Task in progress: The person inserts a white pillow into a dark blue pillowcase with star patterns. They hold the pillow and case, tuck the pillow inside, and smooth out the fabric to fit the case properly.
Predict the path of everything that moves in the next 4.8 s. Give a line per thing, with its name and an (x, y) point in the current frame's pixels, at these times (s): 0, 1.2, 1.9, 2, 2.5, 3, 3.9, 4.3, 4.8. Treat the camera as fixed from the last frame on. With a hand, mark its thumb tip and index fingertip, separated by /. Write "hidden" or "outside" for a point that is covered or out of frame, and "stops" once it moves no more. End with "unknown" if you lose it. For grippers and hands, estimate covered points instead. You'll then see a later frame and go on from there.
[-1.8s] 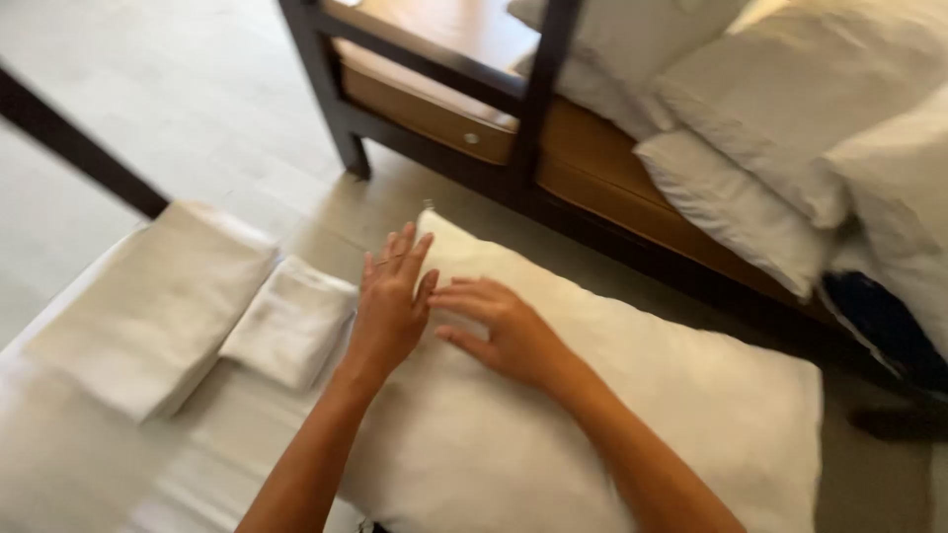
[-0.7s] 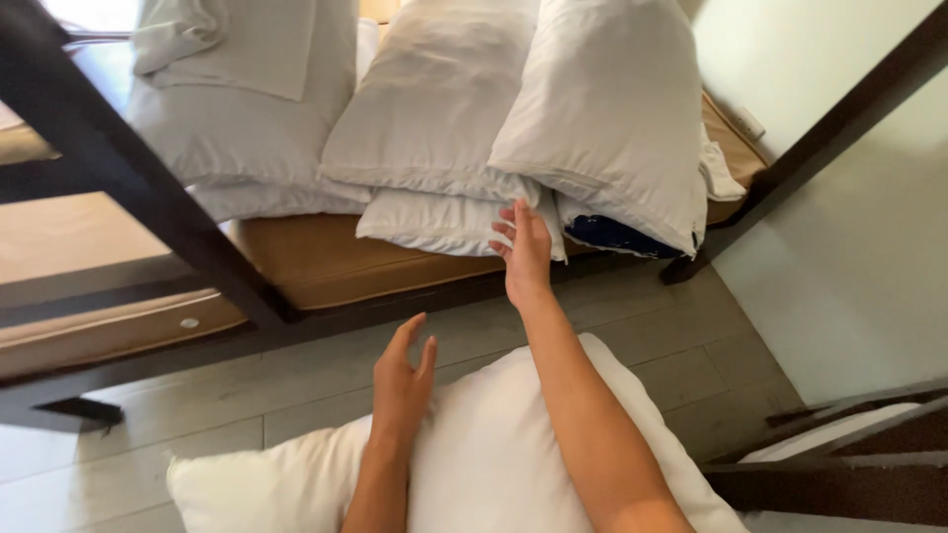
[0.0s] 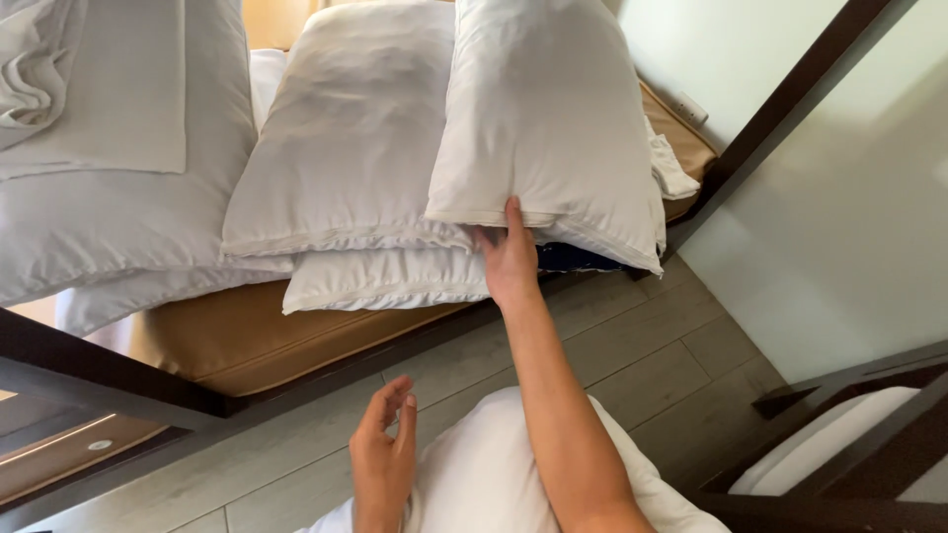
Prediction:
white zippered pillowcase: (545, 126) (441, 278) (292, 358) (289, 369) (296, 337) (266, 346) (267, 357) (274, 359) (277, 355)
left hand: (410, 402)/(408, 385) (267, 494)/(245, 458) outside outside (408, 503)/(370, 471) outside (425, 531)/outside outside (377, 528)/outside
right hand: (519, 204)/(499, 203) (486, 279)/(471, 258) (452, 453)/(467, 357) (464, 429)/(468, 341) (469, 408)/(476, 373) (456, 452)/(434, 473) (407, 513)/(404, 504) (413, 497)/(404, 497) (405, 513)/(407, 507)

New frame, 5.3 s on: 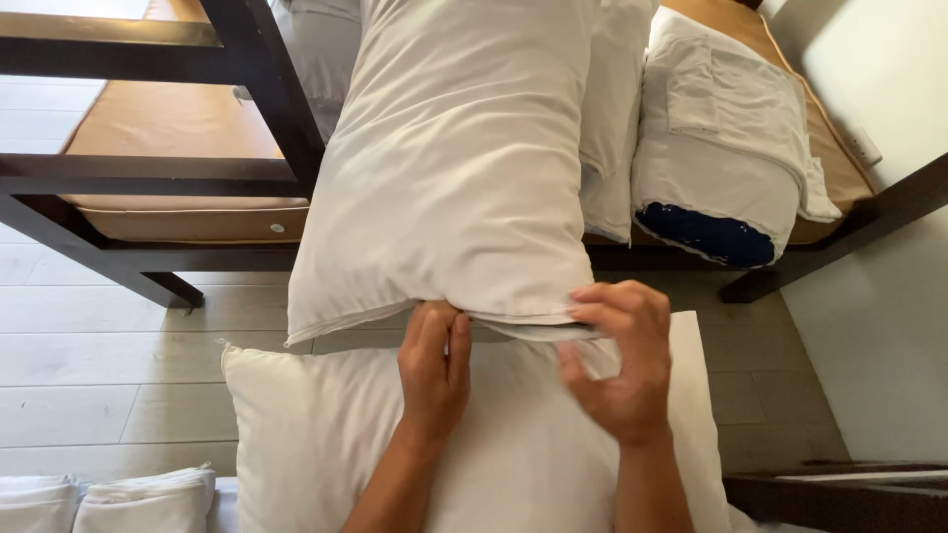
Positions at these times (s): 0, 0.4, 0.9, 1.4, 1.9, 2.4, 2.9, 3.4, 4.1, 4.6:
white zippered pillowcase: (459, 170) (464, 165) (458, 160) (465, 172) (467, 182) (485, 183) (490, 180) (502, 179) (514, 179) (504, 181)
dark blue star-patterned pillow: hidden hidden hidden (616, 326) (611, 339) (619, 334) (608, 340) (620, 337) (609, 340) (483, 333)
left hand: (465, 317)/(467, 328) (485, 313)/(484, 337) (466, 304)/(464, 325) (493, 310)/(486, 327) (464, 315)/(460, 331) (484, 310)/(479, 326) (470, 310)/(464, 327) (454, 313)/(446, 332) (433, 320)/(428, 337) (399, 304)/(420, 300)
right hand: (560, 345)/(572, 315) (525, 311)/(522, 307) (515, 344)/(505, 300) (495, 302)/(493, 303) (454, 323)/(455, 300) (483, 302)/(479, 298) (462, 320)/(468, 298) (504, 302)/(503, 295) (490, 309)/(499, 312) (482, 324)/(500, 321)

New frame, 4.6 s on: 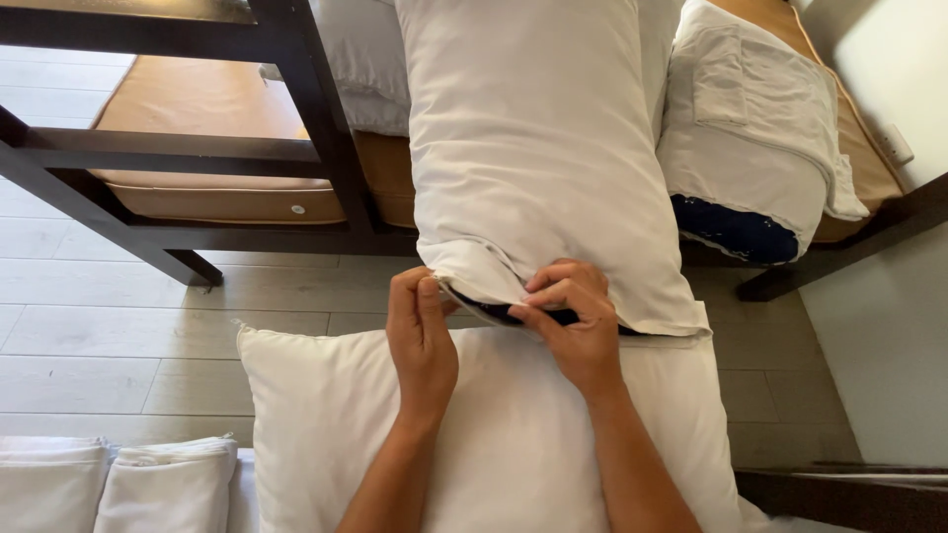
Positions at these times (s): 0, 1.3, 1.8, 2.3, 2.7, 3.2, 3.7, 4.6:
white zippered pillowcase: (533, 163) (495, 164) (498, 148) (483, 154) (489, 155) (492, 155) (498, 147) (531, 156)
dark blue star-patterned pillow: (507, 314) (456, 322) (508, 313) (449, 314) (464, 333) (495, 335) (494, 337) (558, 360)
left hand: (425, 283)/(445, 280) (293, 263)/(319, 270) (436, 270)/(398, 262) (500, 294)/(494, 285) (534, 345)/(524, 336) (467, 306)/(467, 280) (382, 288)/(392, 304) (413, 292)/(428, 283)
right hand: (505, 305)/(523, 303) (592, 335)/(612, 307) (616, 259)/(602, 266) (565, 319)/(564, 290) (622, 262)/(617, 251) (566, 285)/(572, 279) (608, 262)/(607, 265) (524, 367)/(516, 356)

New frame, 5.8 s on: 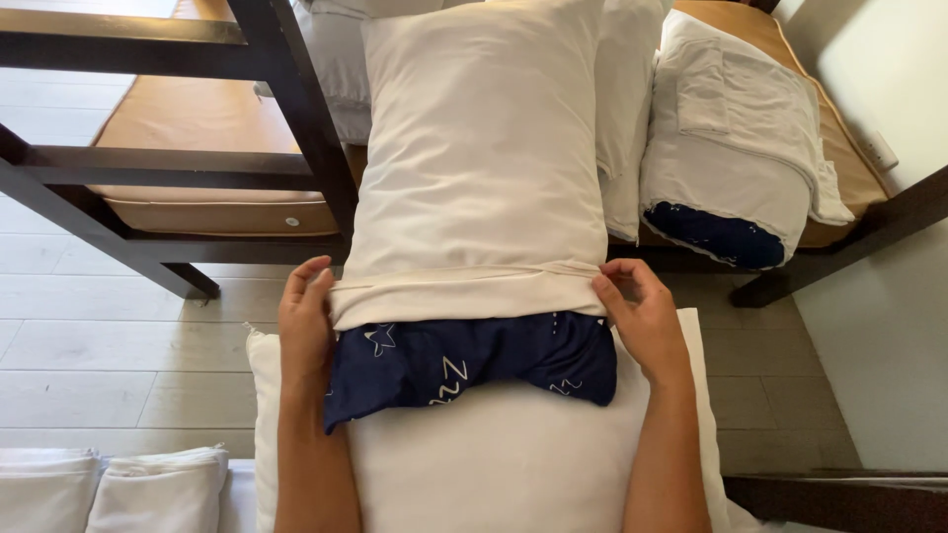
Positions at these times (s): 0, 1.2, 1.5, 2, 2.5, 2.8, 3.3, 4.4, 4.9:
white zippered pillowcase: (480, 166) (478, 170) (475, 166) (457, 164) (440, 161) (447, 162) (476, 172) (450, 183) (469, 170)
dark blue star-patterned pillow: (471, 361) (469, 360) (497, 355) (400, 352) (388, 344) (403, 361) (482, 367) (481, 394) (510, 355)
left hand: (321, 277)/(321, 260) (327, 277)/(338, 291) (476, 343)/(434, 301) (485, 338)/(474, 299) (420, 343)/(419, 296) (457, 348)/(457, 322) (411, 321)/(382, 279) (343, 315)/(364, 324) (389, 349)/(389, 272)
right hand: (592, 282)/(599, 278) (616, 271)/(608, 271) (622, 265)/(601, 273) (548, 301)/(553, 277) (499, 343)/(490, 326) (514, 299)/(517, 274) (606, 260)/(587, 254) (595, 280)/(619, 243) (444, 381)/(457, 312)

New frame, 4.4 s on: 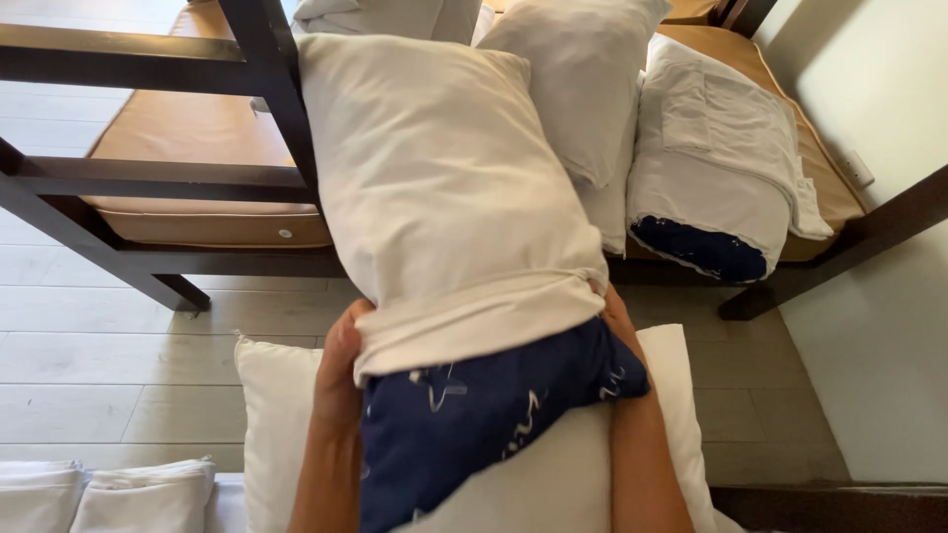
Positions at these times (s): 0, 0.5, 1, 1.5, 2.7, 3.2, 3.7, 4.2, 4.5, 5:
white zippered pillowcase: (452, 200) (473, 187) (482, 170) (567, 216) (444, 189) (448, 182) (462, 186) (485, 199) (477, 199) (477, 193)
dark blue star-patterned pillow: (481, 407) (511, 367) (626, 314) (569, 442) (526, 316) (556, 307) (600, 278) (624, 275) (622, 279) (600, 295)
left hand: (348, 328)/(367, 337) (392, 360)/(394, 285) (441, 320)/(445, 311) (491, 400)/(506, 393) (410, 213)/(411, 207) (415, 265)/(425, 274) (457, 277)/(434, 266) (500, 353)/(496, 342) (484, 309)/(487, 310) (454, 279)/(466, 268)
right hand: (592, 295)/(614, 259) (446, 393)/(460, 324) (545, 325)/(556, 289) (587, 290)/(596, 262) (613, 305)/(674, 275) (596, 315)/(637, 305) (531, 323)/(506, 291) (584, 298)/(574, 279) (596, 294)/(583, 281) (595, 292)/(588, 285)

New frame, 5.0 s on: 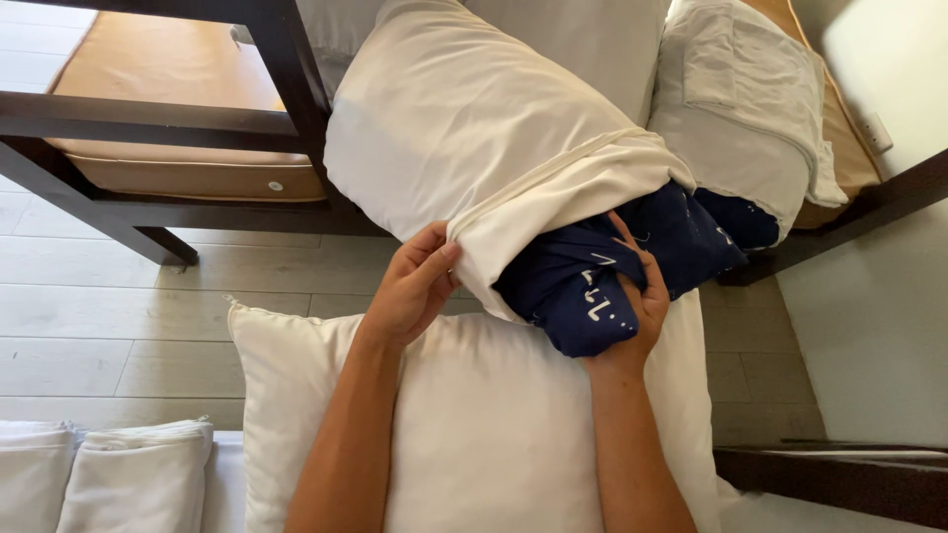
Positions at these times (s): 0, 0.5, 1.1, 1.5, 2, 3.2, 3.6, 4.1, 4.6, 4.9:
white zippered pillowcase: (486, 148) (491, 149) (495, 158) (469, 151) (462, 158) (472, 139) (469, 137) (456, 142) (477, 141) (451, 124)
dark blue star-patterned pillow: (615, 266) (631, 264) (645, 275) (577, 298) (557, 328) (611, 292) (600, 293) (565, 310) (531, 337) (575, 335)
left hand: (458, 243)/(471, 232) (468, 250)/(486, 248) (480, 291)/(485, 279) (395, 215)/(405, 219) (439, 226)/(441, 219) (463, 283)/(468, 267) (416, 225)/(432, 232) (401, 214)/(413, 230) (434, 253)/(392, 231) (408, 247)/(377, 232)
right hand: (609, 263)/(602, 256) (598, 274)/(591, 256) (638, 275)/(632, 257) (599, 284)/(596, 274) (489, 367)/(487, 362) (647, 285)/(645, 287) (642, 291)/(628, 284) (709, 250)/(688, 226) (632, 244)/(628, 239) (503, 334)/(491, 323)

